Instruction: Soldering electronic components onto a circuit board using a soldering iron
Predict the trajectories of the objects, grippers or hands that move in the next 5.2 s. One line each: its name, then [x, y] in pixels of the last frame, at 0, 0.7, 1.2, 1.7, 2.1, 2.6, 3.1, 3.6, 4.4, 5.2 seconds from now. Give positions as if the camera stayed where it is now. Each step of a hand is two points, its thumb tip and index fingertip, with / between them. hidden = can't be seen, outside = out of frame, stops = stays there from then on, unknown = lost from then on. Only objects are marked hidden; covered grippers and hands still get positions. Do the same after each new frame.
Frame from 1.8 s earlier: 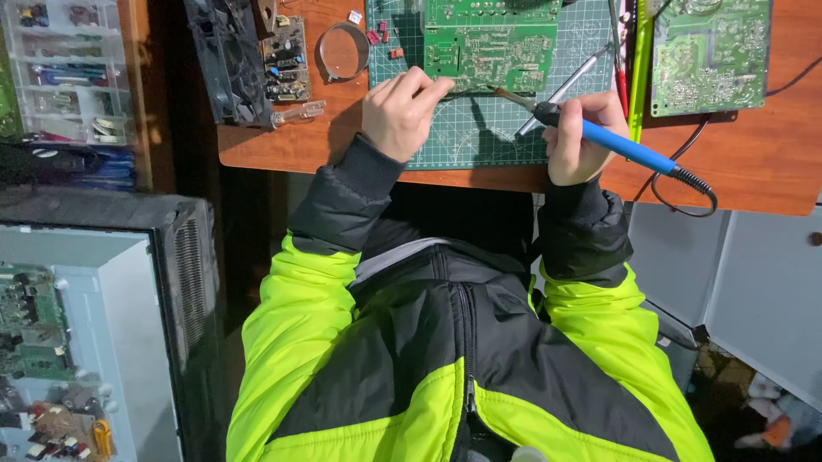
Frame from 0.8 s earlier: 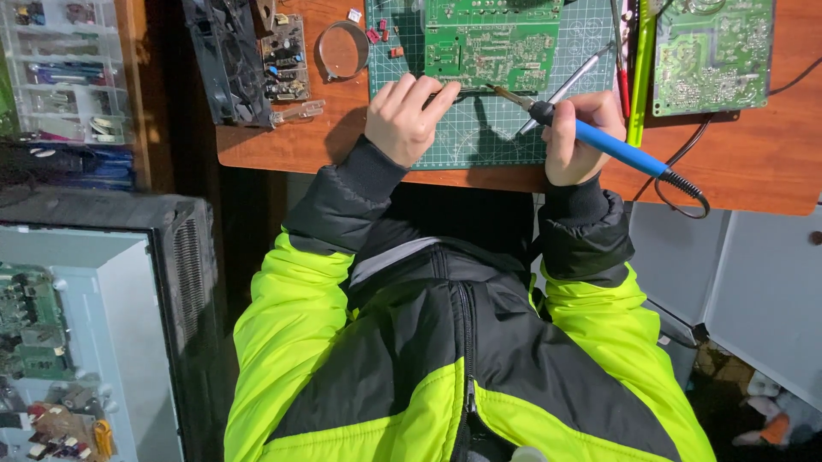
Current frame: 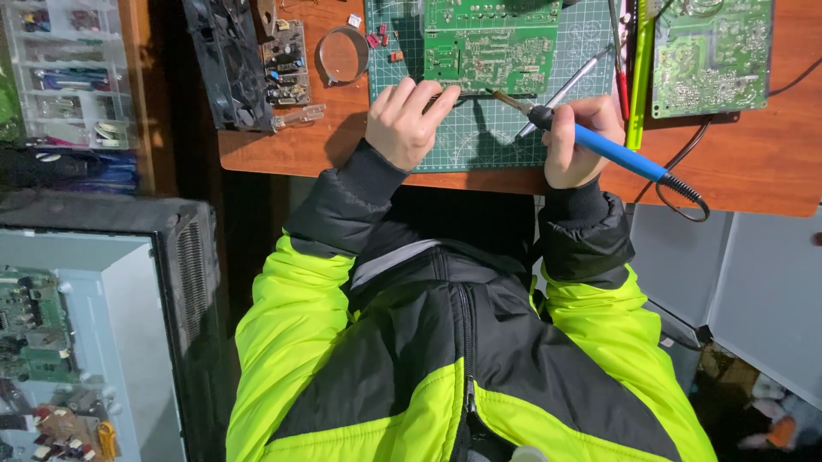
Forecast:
left hand: [420, 92]/[455, 87] [424, 89]/[454, 87] [422, 88]/[455, 86] [423, 89]/[454, 86] [422, 90]/[454, 85] [429, 85]/[454, 82] [437, 84]/[454, 81] [439, 89]/[455, 78] [433, 85]/[452, 80] [441, 86]/[451, 80]

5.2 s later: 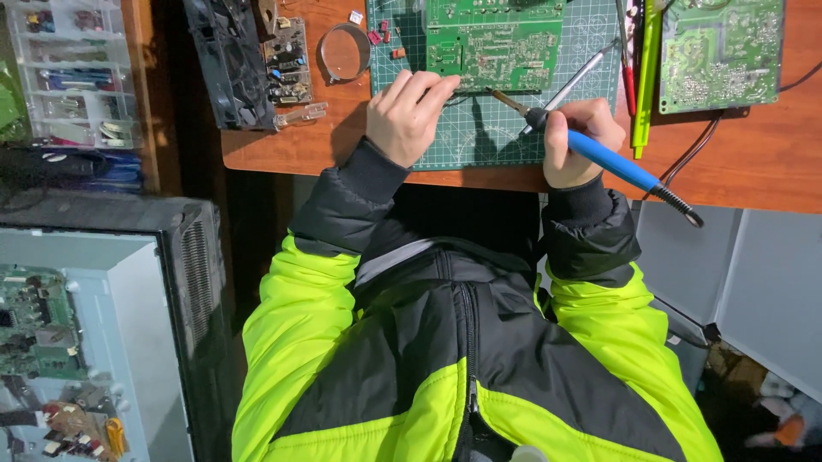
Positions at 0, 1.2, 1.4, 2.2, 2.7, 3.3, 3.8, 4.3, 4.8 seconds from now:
blue-handled soldering iron: [592, 149] [586, 151] [588, 152] [588, 153] [605, 136] [594, 141] [594, 141] [590, 145] [587, 149]
right hand: [559, 111]/[560, 124] [556, 113]/[556, 124] [557, 114]/[557, 125] [560, 116]/[560, 126] [572, 97]/[567, 114] [558, 102]/[561, 116] [558, 102]/[559, 115] [558, 107]/[560, 120] [558, 111]/[559, 121]

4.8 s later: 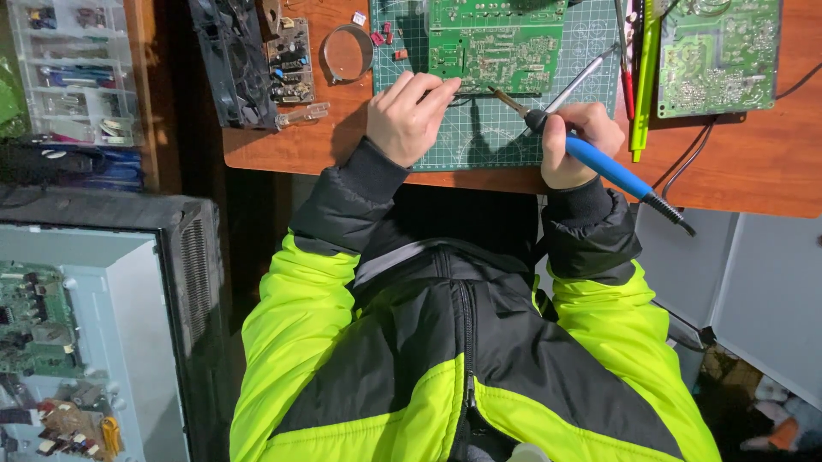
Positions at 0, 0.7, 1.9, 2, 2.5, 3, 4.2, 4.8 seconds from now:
right hand: [558, 114]/[558, 124] [548, 120]/[552, 128] [546, 123]/[550, 128] [548, 123]/[552, 128] [545, 123]/[550, 126] [562, 122]/[560, 121] [577, 111]/[578, 120] [552, 124]/[561, 135]

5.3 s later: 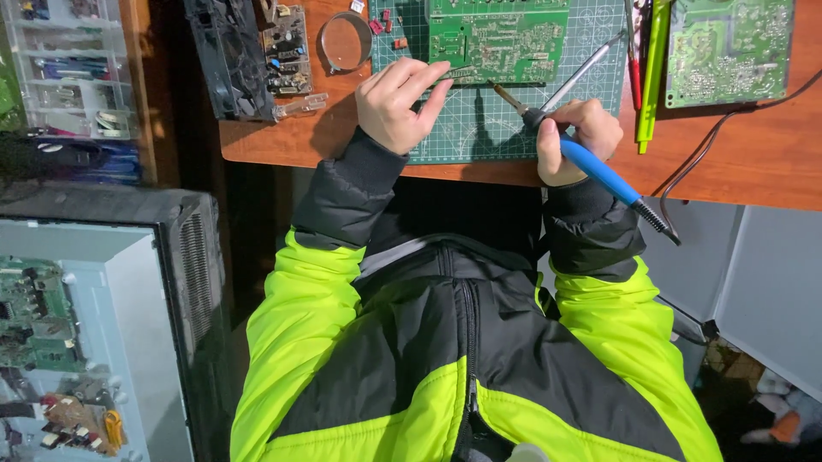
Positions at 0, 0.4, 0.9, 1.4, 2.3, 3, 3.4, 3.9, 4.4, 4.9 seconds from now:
blue-handled soldering iron: [582, 157] [574, 160] [574, 164] [575, 163] [578, 162] [579, 159] [605, 136] stops
right hand: [549, 117]/[558, 124] [541, 122]/[548, 125] [542, 125]/[549, 127] [541, 125]/[551, 126] [548, 124]/[555, 127] [548, 120]/[554, 125] [579, 100]/[576, 117] stops

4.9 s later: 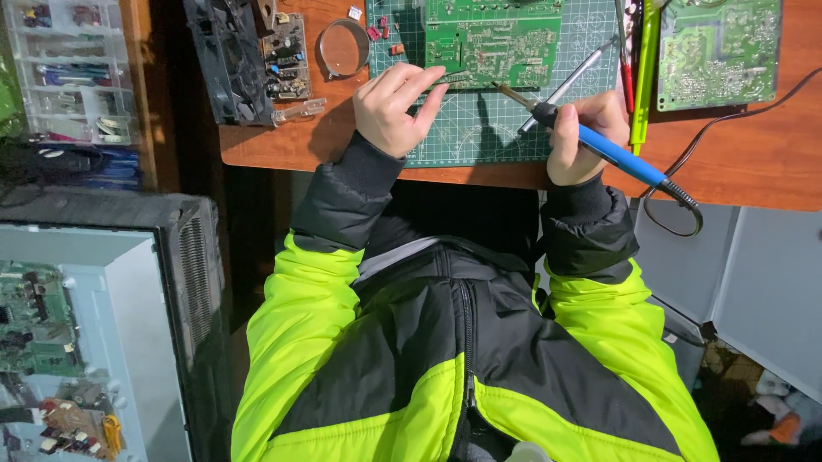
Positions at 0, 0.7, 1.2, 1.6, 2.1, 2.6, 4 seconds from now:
blue-handled soldering iron: [597, 142] [590, 147] [584, 151] [583, 154] [577, 157] [580, 164] [551, 175]
right hand: [571, 103]/[573, 123] [561, 106]/[566, 125] [555, 113]/[558, 127] [554, 116]/[559, 130] [548, 119]/[556, 130] [549, 125]/[558, 131] [518, 143]/[527, 136]

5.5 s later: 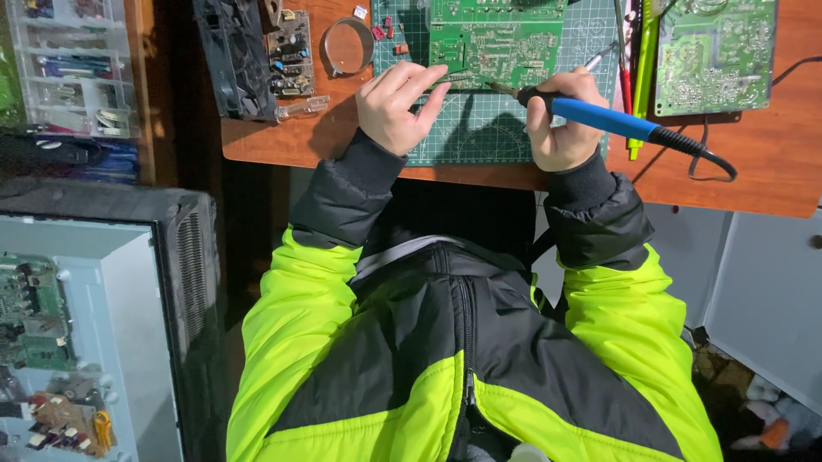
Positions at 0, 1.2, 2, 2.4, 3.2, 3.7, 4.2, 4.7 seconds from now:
blue-handled soldering iron: [593, 114] [573, 135] [607, 103] [627, 100] [613, 105] [616, 107] [611, 115] [584, 151]
right hand: [536, 101]/[540, 92] [522, 112]/[532, 101] [553, 88]/[557, 85] [576, 83]/[579, 84] [564, 80]/[570, 92] [569, 83]/[575, 94] [561, 90]/[568, 101] [537, 117]/[554, 123]

